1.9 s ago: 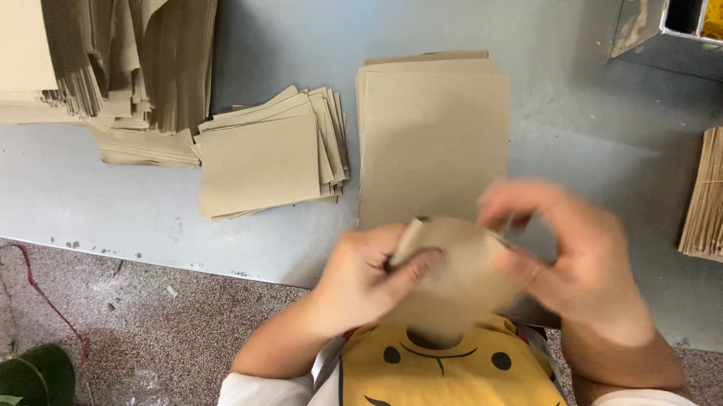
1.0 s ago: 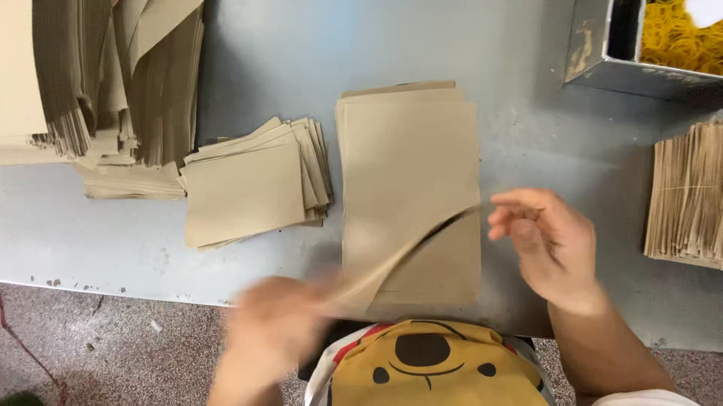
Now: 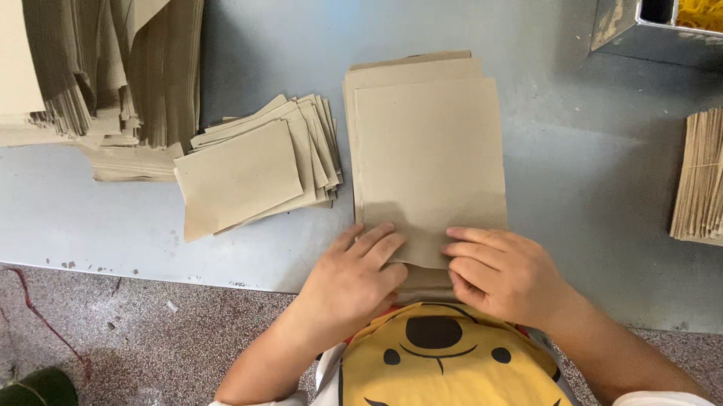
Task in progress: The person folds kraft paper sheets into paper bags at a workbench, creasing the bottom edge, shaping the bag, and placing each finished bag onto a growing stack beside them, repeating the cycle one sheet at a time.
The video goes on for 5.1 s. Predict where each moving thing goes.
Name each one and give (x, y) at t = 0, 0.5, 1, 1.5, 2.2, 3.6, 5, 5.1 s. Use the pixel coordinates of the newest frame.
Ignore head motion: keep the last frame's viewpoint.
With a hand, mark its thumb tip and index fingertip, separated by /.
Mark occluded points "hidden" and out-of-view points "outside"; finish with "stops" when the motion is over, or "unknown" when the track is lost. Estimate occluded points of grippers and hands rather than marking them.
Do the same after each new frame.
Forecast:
kraft paper sheet: (430, 173) (392, 229) (418, 251) (332, 214) (243, 175) (250, 173) stops
kraft paper sheet: hidden (421, 166) (421, 166) (421, 166) (421, 166) (423, 159) (451, 273) (450, 282)
left hand: (390, 297)/(392, 275) (421, 286)/(418, 233) (412, 268)/(421, 220) (452, 297)/(439, 292) (176, 221)/(209, 186) (389, 253)/(397, 240) (423, 276)/(420, 272) (438, 295)/(425, 292)
right hand: (450, 265)/(452, 263) (467, 250)/(456, 231) (496, 228)/(485, 220) (430, 274)/(464, 266) (431, 285)/(427, 246) (431, 271)/(429, 240) (454, 286)/(465, 238) (431, 282)/(448, 267)

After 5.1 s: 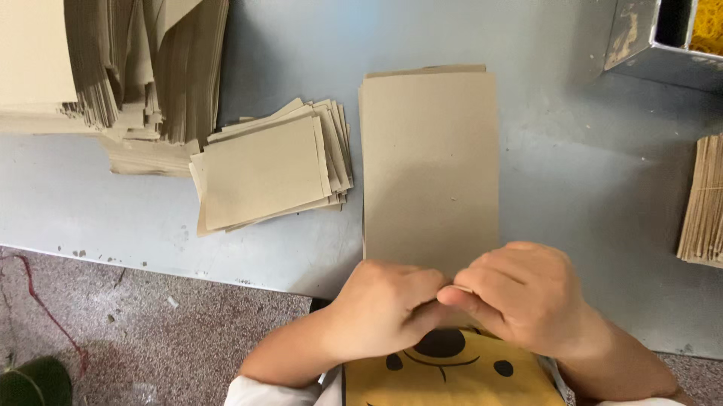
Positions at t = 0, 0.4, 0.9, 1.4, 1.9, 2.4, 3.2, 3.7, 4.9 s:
kraft paper sheet: (456, 290) (478, 291) (259, 173) (257, 172) (257, 172) (257, 172) (257, 172) hidden hidden
kraft paper sheet: (432, 175) (432, 175) (432, 175) (429, 168) (447, 227) (440, 238) (462, 298) (250, 165) (249, 167)
kraft paper sheet: hidden hidden hidden hidden (430, 157) (430, 157) (430, 157) (430, 157) (431, 174)
left hand: (443, 303)/(429, 299) (390, 318)/(416, 280) (227, 233)/(239, 199) (397, 266)/(391, 256) (419, 263)/(426, 226) (400, 237)/(399, 225) (370, 324)/(406, 285) (242, 237)/(251, 207) (388, 289)/(392, 245)
right hand: (436, 290)/(454, 275) (535, 249)/(551, 242) (435, 286)/(430, 254) (445, 270)/(442, 260) (504, 237)/(512, 213) (490, 241)/(485, 204) (515, 260)/(529, 251) (439, 287)/(439, 264) (447, 278)/(441, 256)

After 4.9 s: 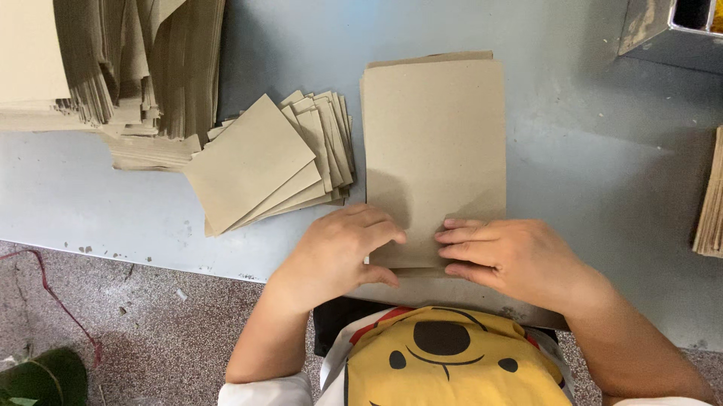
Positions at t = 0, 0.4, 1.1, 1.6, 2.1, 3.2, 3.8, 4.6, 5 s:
kraft paper sheet: (435, 167) (435, 162) (454, 232) (452, 273) (400, 238) (256, 165) stops
kraft paper sheet: hidden hidden (435, 167) (435, 167) (435, 167) (435, 163) (434, 157) (439, 232) (454, 276)
left hand: (392, 284)/(396, 239) (410, 239)/(376, 185) (414, 246)/(406, 204) (437, 279)/(441, 262) (319, 252)/(330, 238) (397, 276)/(393, 257) (406, 244)/(388, 210) (426, 244)/(416, 216) (436, 275)/(425, 271)
right hand: (452, 273)/(446, 250) (448, 262)/(438, 244) (504, 228)/(512, 204) (460, 270)/(471, 239) (533, 231)/(556, 202) (445, 274)/(443, 249) (446, 262)/(446, 245) (484, 223)/(467, 213) (473, 273)/(478, 246)

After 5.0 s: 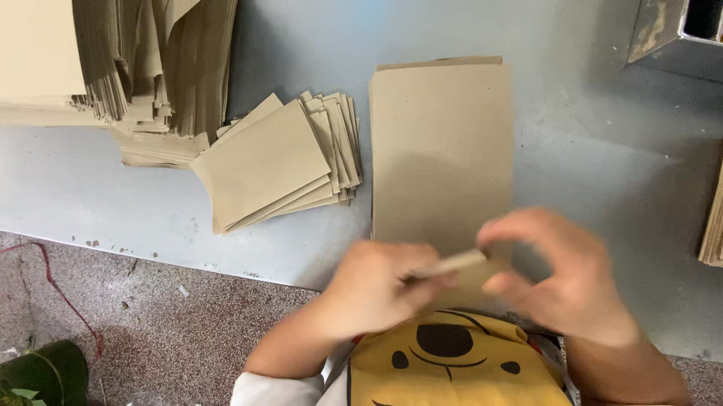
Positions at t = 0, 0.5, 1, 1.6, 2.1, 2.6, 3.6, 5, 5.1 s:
kraft paper sheet: (458, 280) (476, 274) (249, 135) (252, 162) stops
kraft paper sheet: (443, 169) (443, 169) (443, 169) (441, 171) (441, 168) (441, 166) (461, 226) (444, 234) (462, 264)
left hand: (440, 278)/(428, 274) (403, 299)/(391, 291) (199, 214)/(200, 191) (395, 281)/(397, 251) (399, 276)/(390, 260) (399, 279)/(396, 257) (418, 240)/(413, 210) (410, 225)/(417, 223) (435, 252)/(423, 254)
right hand: (477, 277)/(483, 251) (533, 235)/(554, 238) (452, 283)/(446, 250) (457, 282)/(447, 247) (459, 284)/(450, 250) (462, 278)/(452, 247) (509, 230)/(552, 165) (531, 212)/(545, 188) (526, 231)/(540, 196)

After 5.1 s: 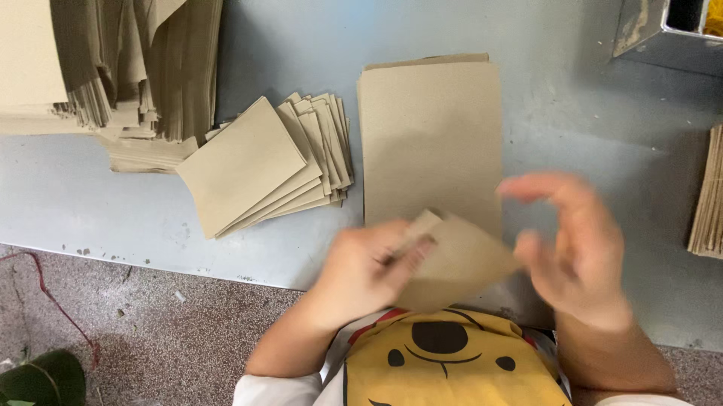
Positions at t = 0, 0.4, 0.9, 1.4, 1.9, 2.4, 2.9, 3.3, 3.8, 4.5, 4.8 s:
kraft paper sheet: (454, 262) (490, 281) (252, 159) (243, 173) (243, 173) (243, 173) (243, 173) (243, 173) (243, 173) hidden hidden
kraft paper sheet: (430, 165) (430, 165) (430, 165) (431, 164) (408, 216) (407, 211) (396, 227) (442, 227) (453, 293) (241, 170) (242, 171)
kraft paper sheet: hidden hidden hidden hidden hidden (503, 187) (586, 171) (606, 132) (606, 132) (604, 143) (537, 113)
left hand: (428, 250)/(417, 253) (411, 296)/(408, 293) (207, 216)/(227, 180) (390, 269)/(386, 253) (422, 271)/(410, 196) (391, 219)/(394, 196) (378, 231)/(381, 221) (414, 239)/(407, 217) (442, 304)/(414, 306) (212, 236)/(215, 186) (393, 293)/(397, 272)
right hand: (516, 226)/(529, 192) (535, 219)/(539, 221) (442, 280)/(432, 241) (447, 261)/(440, 250) (484, 250)/(482, 237) (513, 216)/(503, 231) (571, 175)/(607, 130) (497, 217)/(501, 197) (464, 264)/(477, 263) (534, 160)/(527, 140) (541, 197)/(540, 195)

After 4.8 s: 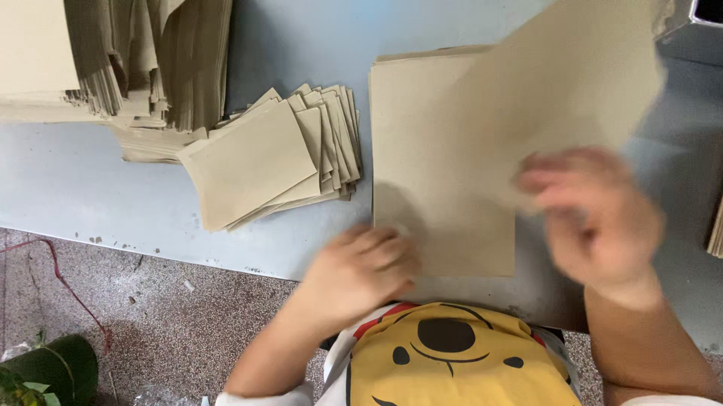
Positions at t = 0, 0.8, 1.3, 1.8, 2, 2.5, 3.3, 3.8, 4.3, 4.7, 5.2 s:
kraft paper sheet: (554, 107) (475, 135) (448, 197) (448, 235) (451, 257) (459, 265) (248, 157) (257, 166) stops
kraft paper sheet: (435, 169) (435, 169) (435, 169) (435, 169) (435, 169) (435, 169) (428, 151) (435, 164) (446, 162) stops
left hand: (400, 288)/(404, 267) (406, 271)/(413, 256) (422, 242)/(355, 165) (434, 258)/(431, 217) (430, 265)/(439, 238) (440, 265)/(426, 264) (185, 219)/(195, 186) (372, 274)/(374, 237) (403, 287)/(414, 234) (404, 274)/(400, 236) (406, 258)/(397, 246)
right hand: (554, 194)/(553, 192) (471, 244)/(463, 228) (478, 259)/(473, 241) (474, 242)/(488, 183) (482, 247)/(487, 220) (481, 251)/(494, 216) (452, 287)/(454, 242) (461, 284)/(478, 242) (459, 283)/(459, 238) (463, 282)/(460, 236) (464, 268)/(460, 240)

